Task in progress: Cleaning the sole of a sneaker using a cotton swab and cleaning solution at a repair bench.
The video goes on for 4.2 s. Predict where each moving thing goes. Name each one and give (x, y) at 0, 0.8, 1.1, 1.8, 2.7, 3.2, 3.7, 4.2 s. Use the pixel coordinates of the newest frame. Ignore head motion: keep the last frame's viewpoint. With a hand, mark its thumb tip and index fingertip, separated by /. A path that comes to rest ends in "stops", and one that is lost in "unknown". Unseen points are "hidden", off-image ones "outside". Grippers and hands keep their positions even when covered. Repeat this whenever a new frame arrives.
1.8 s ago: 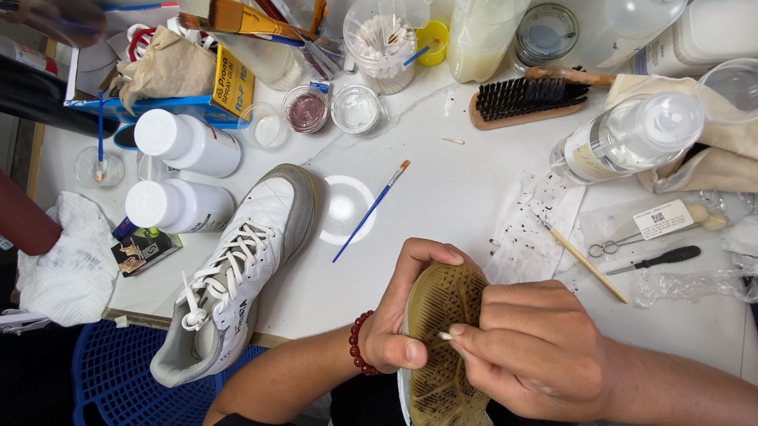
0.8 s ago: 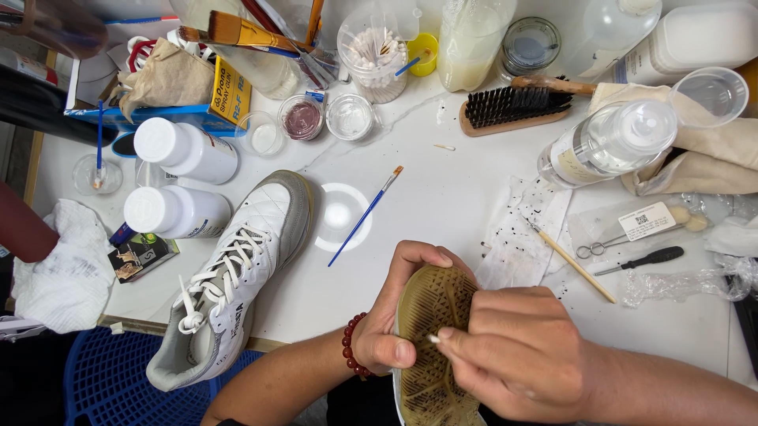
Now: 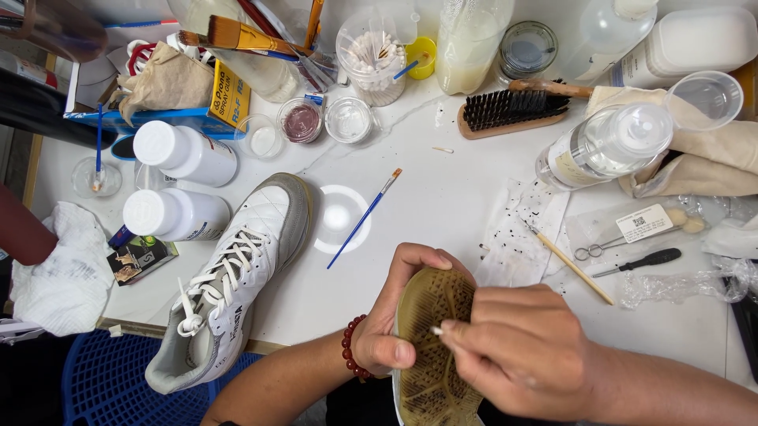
wooden cotton swab: (443, 334) (492, 301) (458, 314) (447, 316) (458, 326) (451, 327) (444, 343) (449, 335)
left hand: (412, 350)/(443, 260) (398, 335)/(441, 264) (399, 326)/(442, 263) (395, 309)/(443, 261) (405, 319)/(450, 266) stops
right hand: (451, 324)/(461, 334) (479, 307)/(480, 300) (463, 319)/(465, 309) (455, 320)/(454, 309) (460, 327)/(467, 321) (453, 331)/(457, 319) (450, 345)/(445, 329) (451, 338)/(452, 329)

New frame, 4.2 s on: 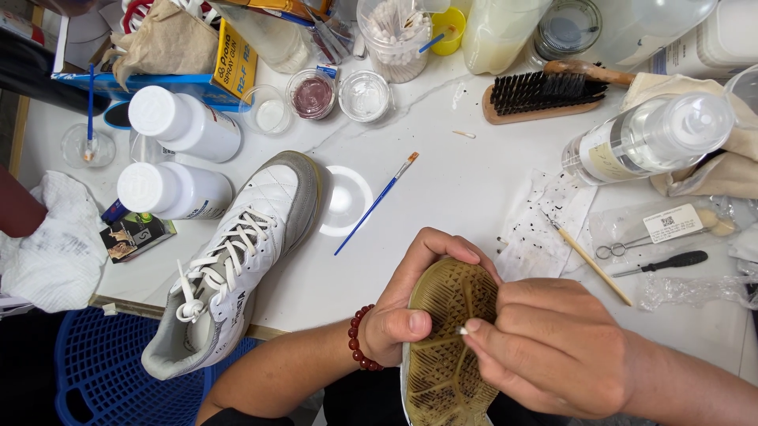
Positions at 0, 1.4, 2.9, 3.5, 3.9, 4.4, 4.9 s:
wooden cotton swab: (468, 333) (467, 330) (463, 337) (457, 338) (459, 339) (472, 337) (506, 313)
left hand: (425, 316)/(470, 261) (418, 316)/(462, 260) (415, 314)/(462, 259) (412, 320)/(460, 263) (411, 320)/(456, 262) (411, 324)/(459, 261) (405, 318)/(456, 256)
right hand: (468, 334)/(472, 327) (471, 321)/(480, 326) (461, 337)/(470, 330) (455, 331)/(466, 333) (460, 337)/(472, 334) (474, 334)/(482, 334) (508, 308)/(514, 309)

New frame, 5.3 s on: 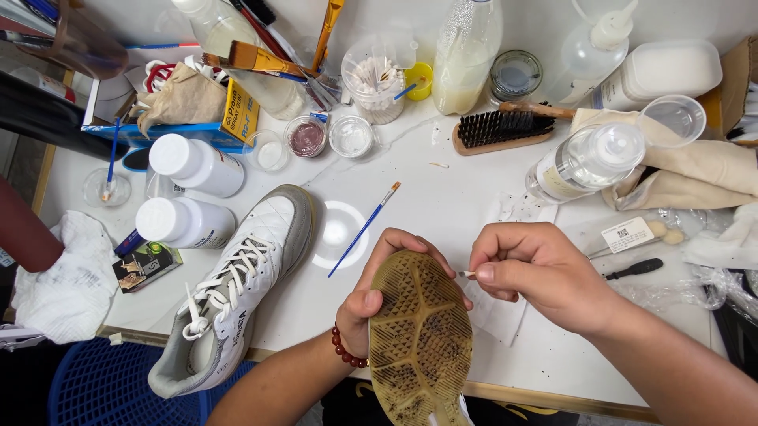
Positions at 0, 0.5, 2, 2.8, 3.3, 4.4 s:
sneaker with tan rubber sole: (420, 343) (417, 350) (423, 357) (434, 358) (438, 359) (442, 356)
wooden cotton swab: (476, 275) (486, 289) (444, 337) (460, 343) (500, 351) (467, 348)
left hand: (378, 294)/(423, 249) (376, 304)/(426, 257) (395, 342)/(447, 272) (417, 356)/(455, 274) (429, 365)/(455, 273) (440, 382)/(454, 284)
right hand: (484, 272)/(480, 277) (469, 301)/(468, 299) (467, 352)/(456, 332) (467, 357)/(476, 352) (480, 360)/(491, 349) (493, 393)/(511, 382)

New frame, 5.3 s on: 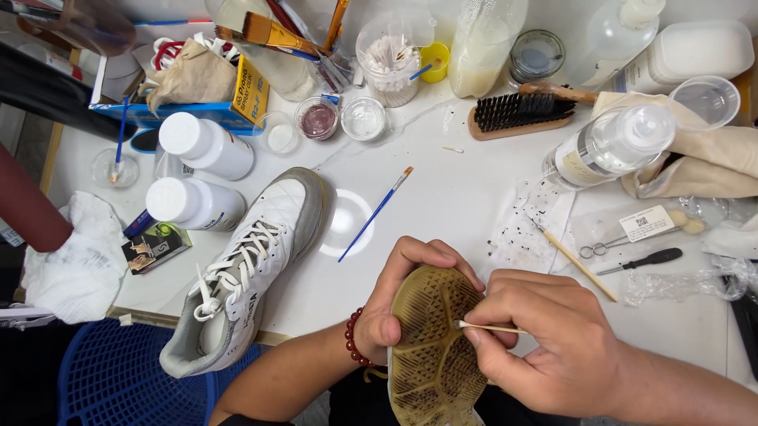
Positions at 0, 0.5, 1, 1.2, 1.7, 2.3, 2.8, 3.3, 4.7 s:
sneaker with tan rubber sole: (437, 349) (432, 351) (430, 352) (431, 353) (451, 361) (455, 378) (448, 379) (455, 383) (443, 394)
wooden cotton swab: (493, 328) (444, 334) (453, 342) (449, 344) (488, 345) (522, 376) (486, 366) (494, 382) (492, 383)
left hand: (392, 327)/(448, 266) (396, 328)/(450, 267) (393, 329)/(452, 270) (406, 335)/(456, 270) (460, 362)/(470, 273) (471, 393)/(475, 279) (461, 387)/(466, 281) outside/(468, 295) outside/(456, 298)
right hand: (475, 329)/(477, 321) (450, 336)/(450, 327) (456, 342)/(462, 343) (458, 347)/(458, 340) (537, 394)/(515, 351) (501, 384)/(507, 370) (516, 368)/(523, 359) (504, 394)/(518, 405) (496, 397)/(505, 399)

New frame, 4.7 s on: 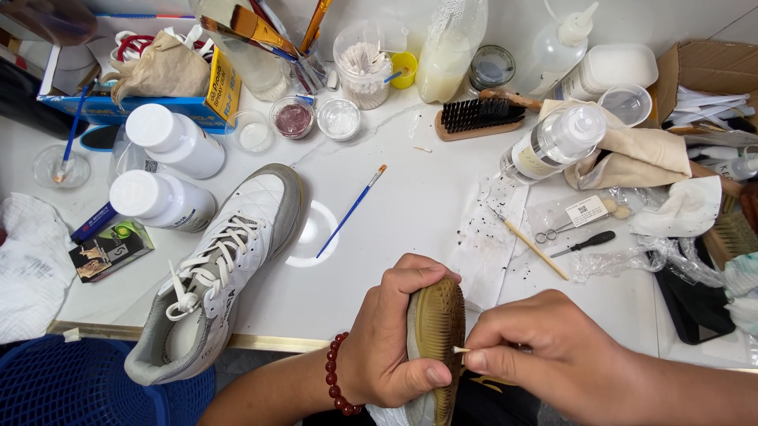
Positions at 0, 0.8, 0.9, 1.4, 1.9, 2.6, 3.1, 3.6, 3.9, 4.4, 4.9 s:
sneaker with tan rubber sole: (432, 354) (442, 357) (442, 356) (420, 370) (418, 374) (438, 329) (441, 300) (439, 282) (440, 280) (435, 283) (435, 286)
wooden cotton swab: (471, 350) (468, 347) (467, 348) (473, 365) (488, 348) (658, 210) (637, 88) (637, 92) (622, 98) (625, 95) (627, 93)
left hand: (448, 378)/(438, 270) (462, 377)/(440, 276) (459, 375)/(437, 275) (375, 361)/(408, 284) (369, 353)/(407, 284) (424, 268)/(439, 230) (422, 254)/(438, 220) (423, 243)/(429, 217) (422, 238)/(428, 216) (418, 242)/(425, 217) (418, 243)/(425, 218)
right hand: (476, 361)/(484, 363) (510, 390)/(519, 373) (498, 376)/(511, 374) (478, 371)/(481, 355) (472, 357)/(467, 344) (657, 214)/(642, 221) (630, 90)/(630, 101) (629, 92)/(631, 100) (615, 92)/(619, 103) (617, 89)/(619, 108) (616, 88)/(629, 108)

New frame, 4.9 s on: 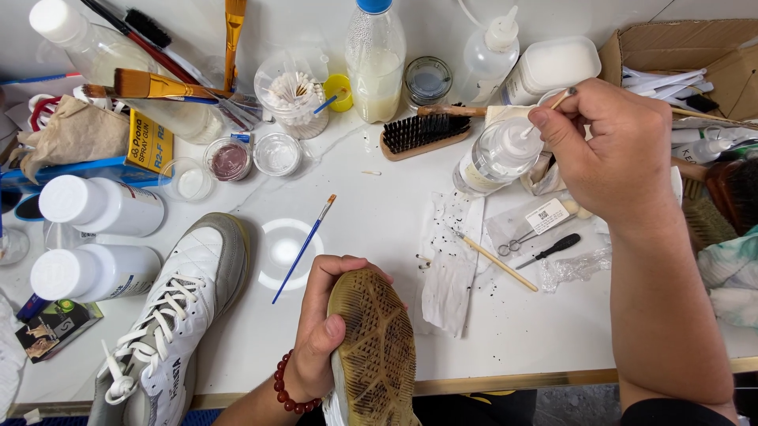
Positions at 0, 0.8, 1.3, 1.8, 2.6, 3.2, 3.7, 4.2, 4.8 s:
sneaker with tan rubber sole: (372, 351) (371, 358) (362, 383) (341, 402) (340, 418) (347, 414) (360, 413) (372, 409) (369, 417)
wooden cotton swab: (548, 111) (550, 117) (559, 116) (411, 358) (414, 361) (376, 406) (390, 407) (406, 390) (423, 395)
left hand: (339, 315)/(364, 268) (335, 320)/(362, 271) (317, 345)/(372, 286) (285, 370)/(357, 304) (285, 396)/(357, 325) (304, 406)/(377, 330) (335, 423)/(385, 328) (369, 412)/(382, 323) outside/(366, 325)
right hand: (535, 108)/(554, 126) (544, 105)/(551, 127) (552, 122)/(553, 124) (409, 366)/(398, 354) (399, 359)/(390, 352) (383, 413)/(375, 398) (409, 409)/(407, 401) (414, 403)/(416, 381) (429, 399)/(430, 384)

